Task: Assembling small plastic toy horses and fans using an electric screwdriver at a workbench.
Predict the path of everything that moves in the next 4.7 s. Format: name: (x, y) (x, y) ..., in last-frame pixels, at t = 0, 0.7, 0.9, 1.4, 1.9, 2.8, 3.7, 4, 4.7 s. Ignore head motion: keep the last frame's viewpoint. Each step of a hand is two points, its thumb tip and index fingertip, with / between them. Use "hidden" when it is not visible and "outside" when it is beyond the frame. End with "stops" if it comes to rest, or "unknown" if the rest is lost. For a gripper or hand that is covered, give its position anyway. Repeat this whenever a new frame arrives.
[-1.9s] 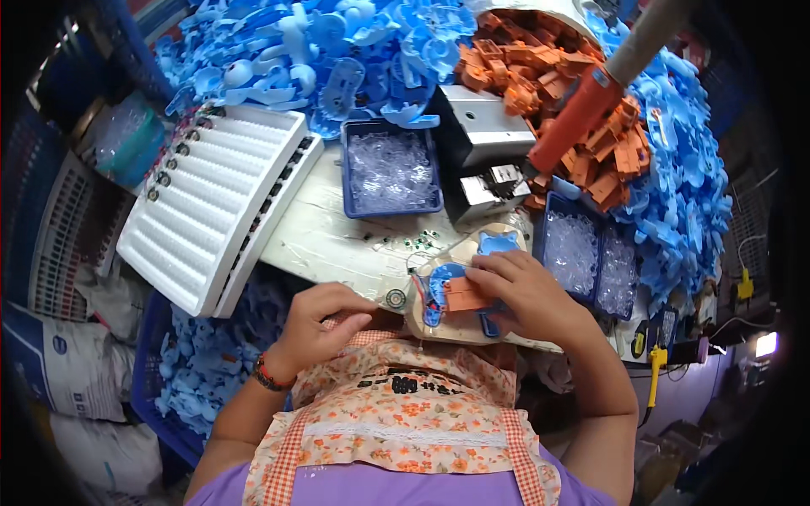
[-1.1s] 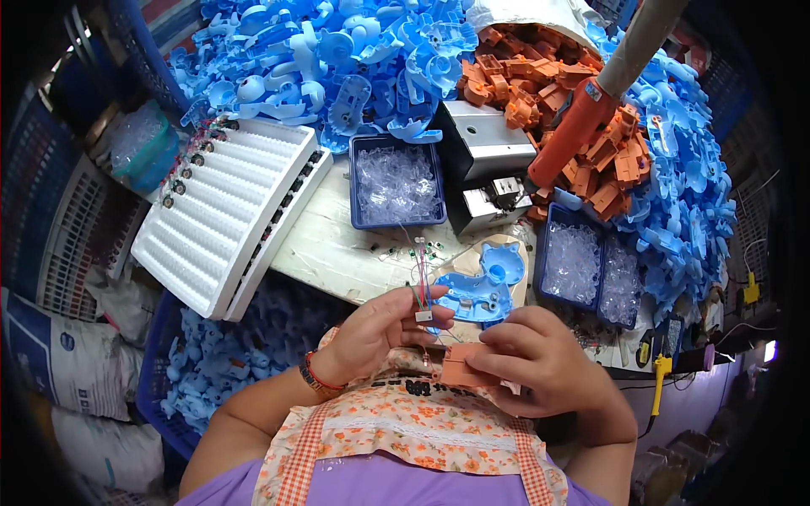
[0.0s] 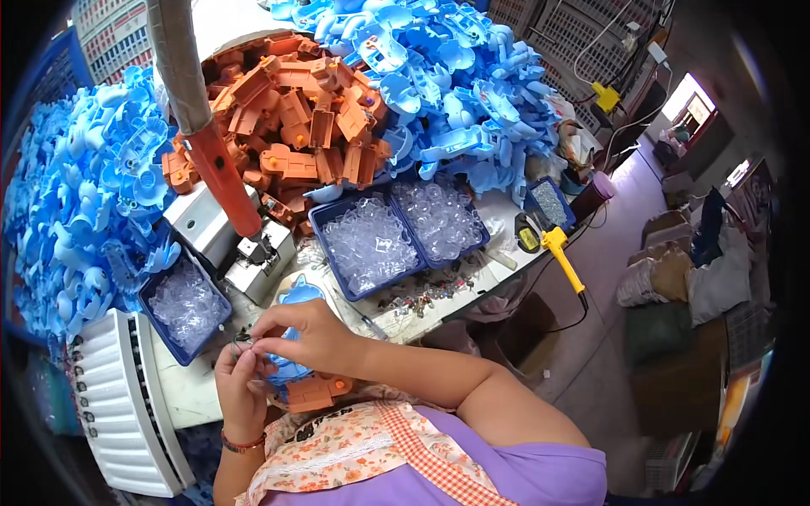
orange plastic gearbox: (315, 393) (315, 393) (315, 393) (315, 393) (315, 393) (315, 393) (299, 367) (284, 363) (282, 363)
small wired light and circuit assembly: (246, 345) (260, 353) (259, 357) (275, 346) (274, 350) (268, 340) (258, 332) (250, 319) (253, 331)
left hand: (247, 353)/(251, 350) (255, 360)/(253, 347) (261, 369)/(258, 356) (272, 353)/(273, 345) (276, 357)/(276, 347) (275, 357)/(268, 332) (270, 342)/(256, 307) (253, 322)/(251, 296) (265, 360)/(237, 299)
right hand: (261, 348)/(257, 338) (305, 363)/(301, 356) (304, 353)/(300, 349) (310, 346)/(302, 342) (309, 349)/(304, 348) (300, 351)/(302, 344) (341, 371)/(308, 363) (326, 365)/(296, 360) (331, 362)/(304, 349)

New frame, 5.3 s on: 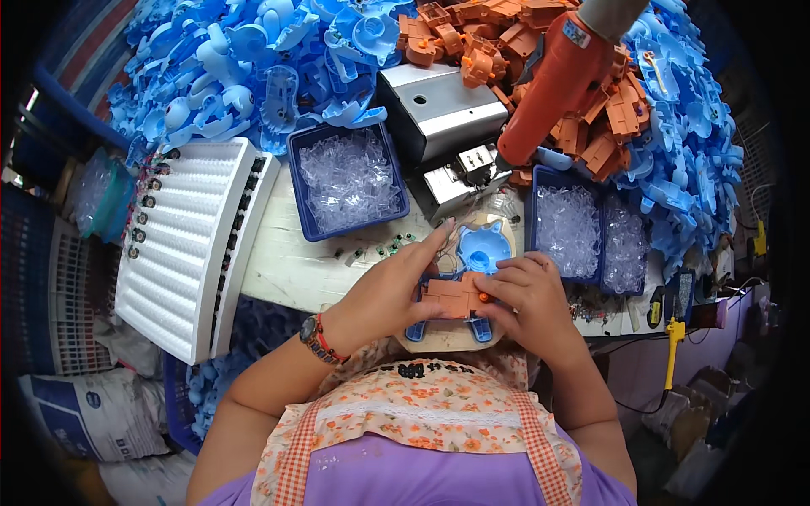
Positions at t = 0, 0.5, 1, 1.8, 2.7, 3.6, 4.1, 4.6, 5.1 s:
orange plastic gearbox: (456, 297) (466, 314) (466, 314) (466, 314) (466, 314) (466, 314) (466, 314) (437, 314) hidden
blue toy shell half: (463, 276) (463, 276) (463, 276) (463, 276) (463, 276) (463, 276) (463, 276) (443, 290) (434, 292)
small wired light and circuit assembly: (444, 250) (456, 258) (460, 263) (472, 259) (459, 275) (459, 277) (423, 270) (411, 278) hidden
left hand: (444, 316)/(450, 222) (437, 300)/(452, 246) (448, 284)/(455, 265) (451, 305)/(457, 296) (409, 278)/(421, 263) (402, 296)/(413, 284) (405, 293)/(416, 271) (400, 287)/(402, 272) (403, 300)/(400, 295)
right hand: (484, 314)/(482, 284) (463, 256)/(428, 231) (475, 261)/(447, 235) (492, 273)/(478, 261) (483, 268)/(482, 261) (487, 265)/(486, 259) (422, 305)/(441, 265) (425, 290)/(421, 278) (426, 311)/(425, 299)

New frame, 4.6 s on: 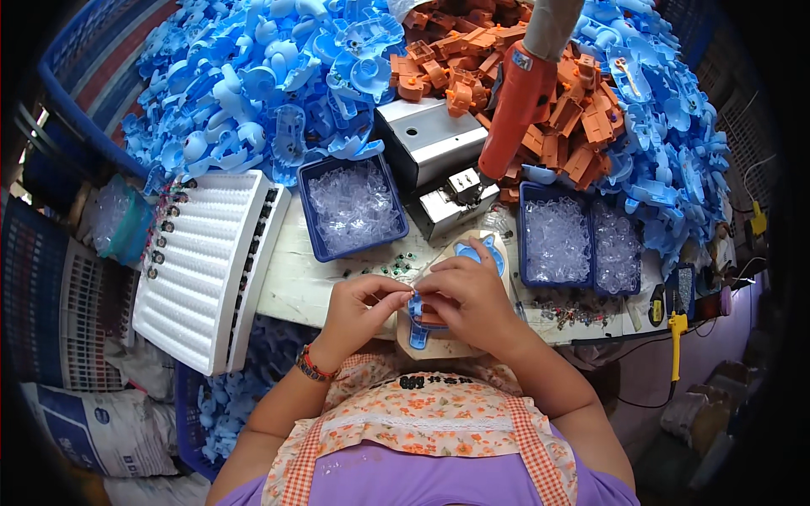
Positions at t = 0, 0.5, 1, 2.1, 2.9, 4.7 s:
orange plastic gearbox: (434, 312) hidden hidden (454, 309) (443, 312) (466, 304)
blue toy shell half: (439, 291) (435, 294) (433, 295) (468, 283) (465, 280) (470, 283)
wooden holding jig: (439, 347) (436, 347) (433, 346) (450, 344) (440, 348) (457, 342)
small wired light and circuit assembly: (414, 290) hidden hidden (474, 274) (435, 269) (474, 271)
left hand: (404, 299)/(406, 285) (409, 312)/(406, 308) (417, 313)/(402, 300) (441, 303)/(442, 288) (429, 276)/(432, 264) (442, 334)/(456, 312)
right hand: (427, 300)/(423, 288) (429, 320)/(428, 308) (430, 319)/(429, 313) (474, 317)/(474, 305) (436, 322)/(449, 294) (493, 290)/(488, 278)

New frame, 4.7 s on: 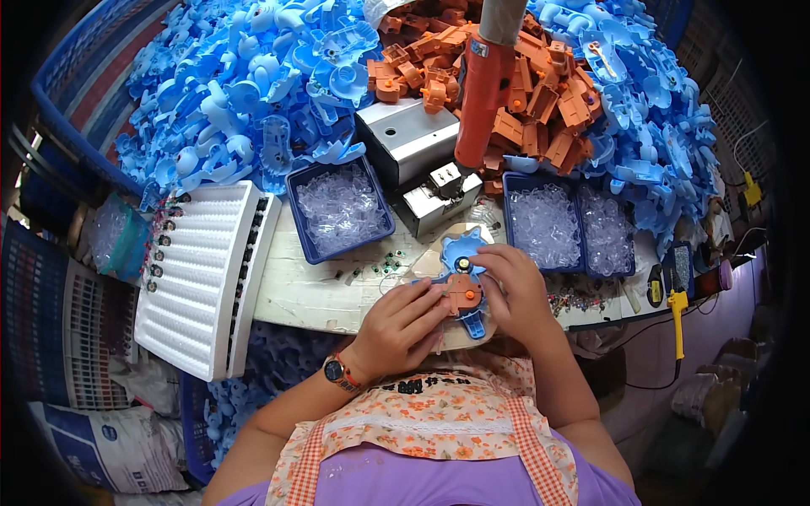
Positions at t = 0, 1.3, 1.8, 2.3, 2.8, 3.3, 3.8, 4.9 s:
left hand: (436, 329)/(448, 305) (429, 329)/(454, 306) (427, 331)/(451, 308) (432, 331)/(447, 295) (446, 324)/(451, 298) (443, 317)/(454, 303) (450, 328)/(462, 311) (450, 334)/(468, 316)
right hand: (484, 282)/(478, 270) (474, 277)/(471, 267) (481, 282)/(463, 259) (482, 290)/(461, 259) (480, 335)/(479, 332) (510, 318)/(511, 315) (504, 300)/(502, 293) (500, 302)/(505, 297)

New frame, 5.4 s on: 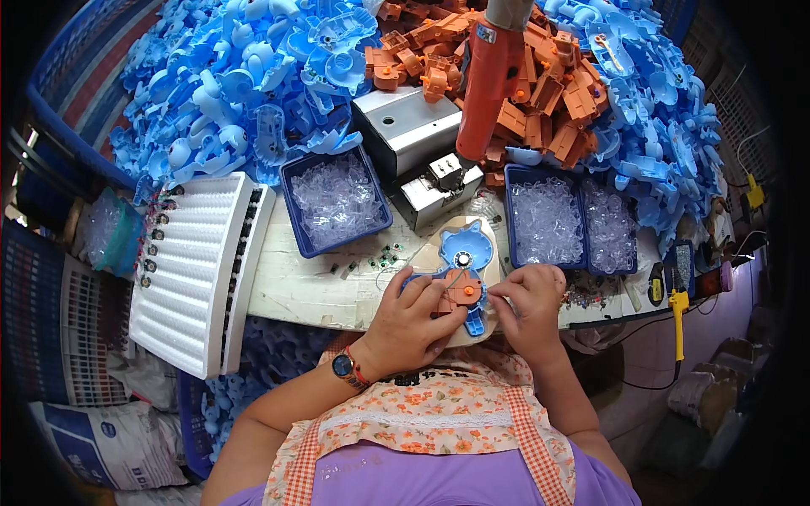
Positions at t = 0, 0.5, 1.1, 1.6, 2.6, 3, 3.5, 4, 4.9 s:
left hand: (449, 328)/(465, 310) (448, 330)/(466, 311) (445, 332)/(465, 315) (437, 328)/(463, 303) (437, 349)/(449, 308) (433, 347)/(446, 309) (444, 343)/(453, 303) (437, 347)/(452, 304) (434, 343)/(450, 302)
right hand: (496, 298)/(498, 293) (493, 303)/(493, 294) (480, 332)/(488, 303) (467, 315)/(476, 283) (586, 279)/(583, 261) (580, 278)/(578, 280) (625, 265)/(631, 265) (613, 214)/(615, 208) (502, 306)/(502, 287)

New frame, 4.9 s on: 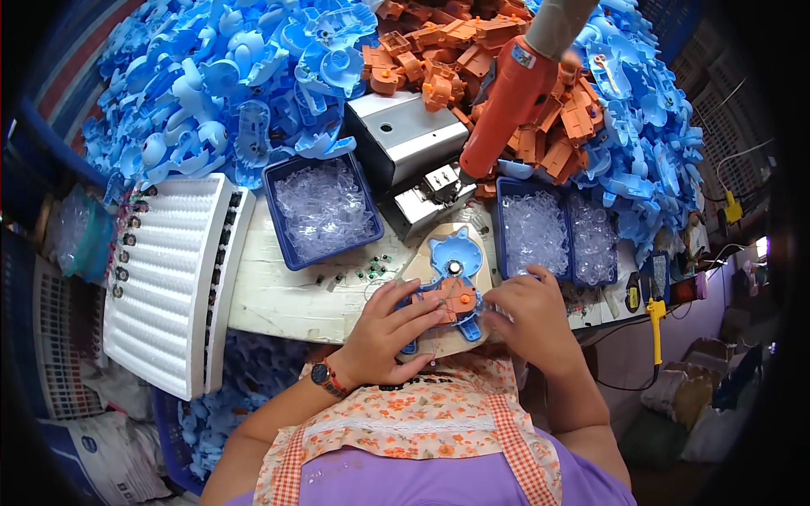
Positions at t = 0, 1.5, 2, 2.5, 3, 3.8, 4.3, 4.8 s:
blue toy shell half with opening: hidden hidden (627, 183) (484, 264) (324, 298) (404, 296) (406, 298) (400, 304)
left hand: (425, 355)/(443, 315) (411, 348)/(435, 311) (424, 332)/(438, 297) (466, 361)/(474, 291) (328, 313)/(337, 299) (399, 332)/(398, 307) (401, 333)/(400, 308) (408, 335)/(401, 320)
right hand: (492, 317)/(493, 299) (550, 245)/(555, 230) (641, 199)/(644, 186) (509, 312)/(526, 277) (476, 326)/(457, 323) (420, 329)/(418, 324) stops

